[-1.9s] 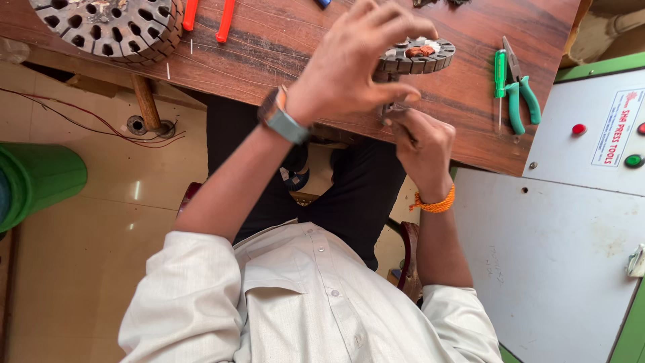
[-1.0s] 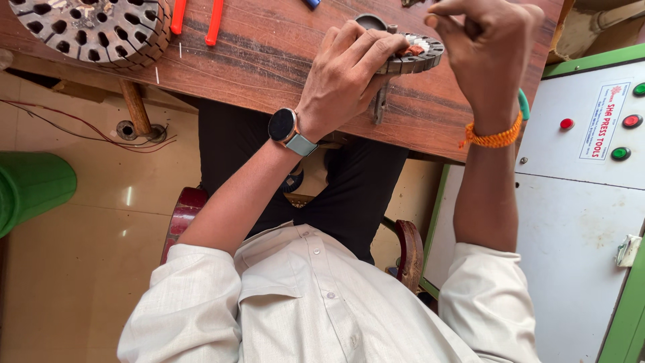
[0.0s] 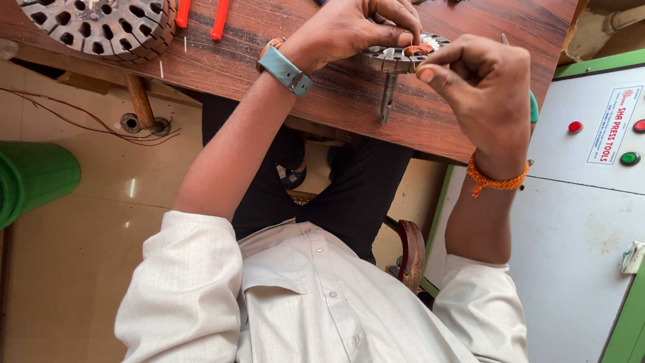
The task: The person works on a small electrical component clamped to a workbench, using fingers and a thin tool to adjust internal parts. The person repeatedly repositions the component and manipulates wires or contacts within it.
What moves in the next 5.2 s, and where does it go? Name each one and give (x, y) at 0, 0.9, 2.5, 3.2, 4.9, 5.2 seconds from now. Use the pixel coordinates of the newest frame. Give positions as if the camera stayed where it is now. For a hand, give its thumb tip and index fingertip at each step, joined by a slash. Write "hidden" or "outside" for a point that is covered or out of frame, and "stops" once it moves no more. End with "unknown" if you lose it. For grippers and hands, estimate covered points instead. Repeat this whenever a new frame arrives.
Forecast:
left hand: (419, 41)/(428, 32) (405, 72)/(414, 33) (425, 33)/(429, 18) (414, 42)/(421, 31) (435, 28)/(436, 21) (419, 42)/(430, 32)
right hand: (420, 64)/(425, 63) (463, 80)/(468, 82) unknown

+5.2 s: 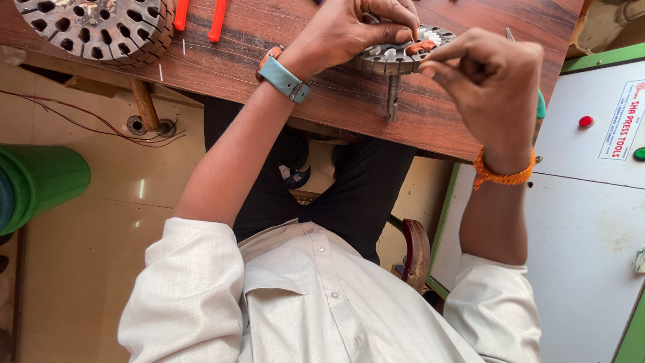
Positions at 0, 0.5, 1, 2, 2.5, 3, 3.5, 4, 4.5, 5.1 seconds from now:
left hand: (418, 39)/(429, 28) (419, 40)/(430, 28) (415, 93)/(411, 34) (389, 73)/(407, 37) (392, 72)/(409, 37) (420, 30)/outside (423, 41)/(419, 11) (411, 42)/(423, 35) (414, 59)/(421, 25) (393, 71)/(394, 40)
right hand: (426, 63)/(434, 57) (427, 78)/(434, 79) (401, 117)/(404, 116) (453, 65)/(456, 67) (458, 25)/(466, 31) (417, 6)/(430, 5) outside/(455, 7) (415, 67)/(421, 63) (389, 111)/(384, 110) (453, 70)/(458, 75)

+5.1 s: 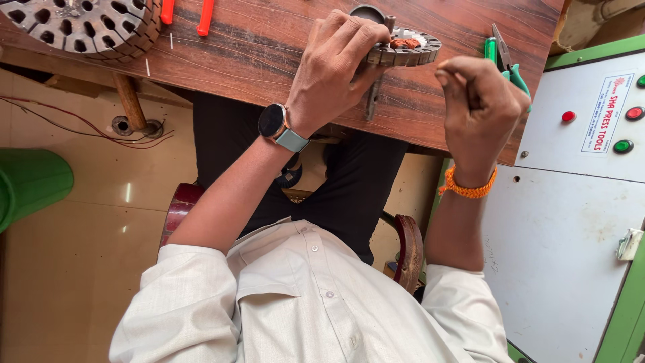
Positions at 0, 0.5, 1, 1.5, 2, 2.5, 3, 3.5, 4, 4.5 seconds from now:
left hand: (384, 65)/(385, 34) (382, 64)/(388, 33) (425, 25)/(396, 7) (396, 40)/(403, 31) (399, 38)/(409, 32) (401, 61)/(409, 19) (389, 67)/(403, 29) (385, 68)/(407, 31) (410, 27)/outside (408, 18)/(412, 13)
right hand: (443, 64)/(448, 69) (421, 4)/(431, 5) outside (408, 59)/(419, 55) (410, 62)/(419, 63) (384, 109)/(385, 108) (448, 67)/(453, 73) (421, 6)/(430, 6) outside (419, 6)/(428, 6)

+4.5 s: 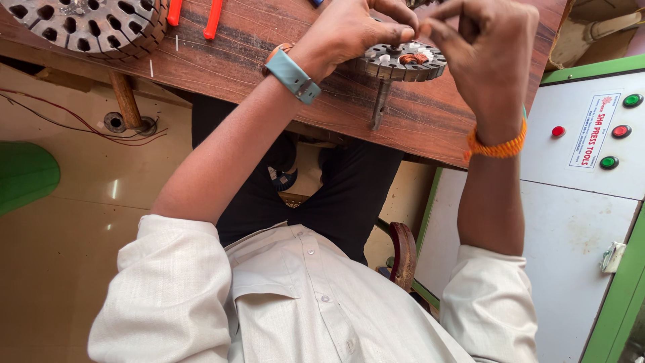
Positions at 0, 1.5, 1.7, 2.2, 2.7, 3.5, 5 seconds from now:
left hand: (414, 32)/(418, 27) (387, 81)/(399, 44) (390, 78)/(401, 44) (394, 42)/(383, 25) (411, 45)/(421, 43) (409, 51)/(421, 44) (385, 77)/(402, 47)
right hand: (426, 22)/(435, 22) (452, 79)/(459, 88) (450, 48)/(459, 56) (419, 5)/(442, 19) (429, 33)/(438, 34) (403, 96)/(412, 93) (449, 34)/(458, 39)

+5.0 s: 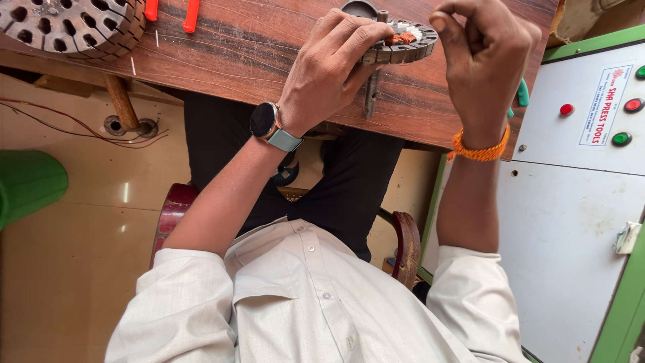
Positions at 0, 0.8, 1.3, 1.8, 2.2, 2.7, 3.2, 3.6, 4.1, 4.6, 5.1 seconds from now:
slotted metal stator with shaft and copper coil: (397, 42) (396, 44) (393, 43) (391, 44) (387, 43) (390, 40) (391, 42) (386, 41) (382, 41) (378, 38) (384, 40)
left hand: (375, 61)/(387, 27) (375, 64)/(383, 28) (384, 72)/(382, 29) (401, 19)/(403, 10) (390, 34)/(398, 24) (392, 60)/(398, 24) (373, 75)/(387, 25) (362, 61)/(364, 24) (279, 28)/(313, 29) (352, 63)/(352, 24) (361, 64)/(365, 31)
right hand: (436, 10)/(446, 14) (448, 3)/(450, 5) unknown

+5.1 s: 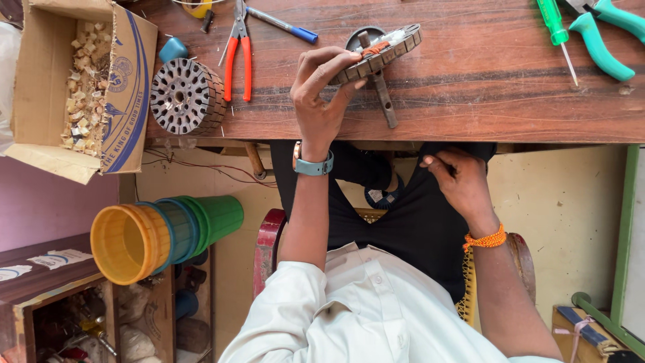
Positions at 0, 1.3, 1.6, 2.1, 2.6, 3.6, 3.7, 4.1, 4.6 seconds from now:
slotted metal stator with shaft and copper coil: (376, 55) (374, 55) (374, 55) (374, 55) (374, 56) (385, 50) (387, 49) (385, 60) (382, 54)
left hand: (368, 82)/(354, 56) (327, 108)/(324, 107) (329, 110)/(328, 109) (318, 119)/(321, 117) (343, 91)/(332, 59) (350, 72)/(349, 39) (352, 71)/(350, 39) (343, 71)/(348, 43) (349, 66)/(346, 31)
right hand: (429, 159)/(429, 161) (418, 170)/(423, 165) (418, 167)/(423, 162) (419, 167)/(423, 162) (416, 169)/(420, 165) (406, 46)/(404, 18) (404, 40)/(402, 23) (408, 47)/(400, 35) (398, 47)/(395, 31)

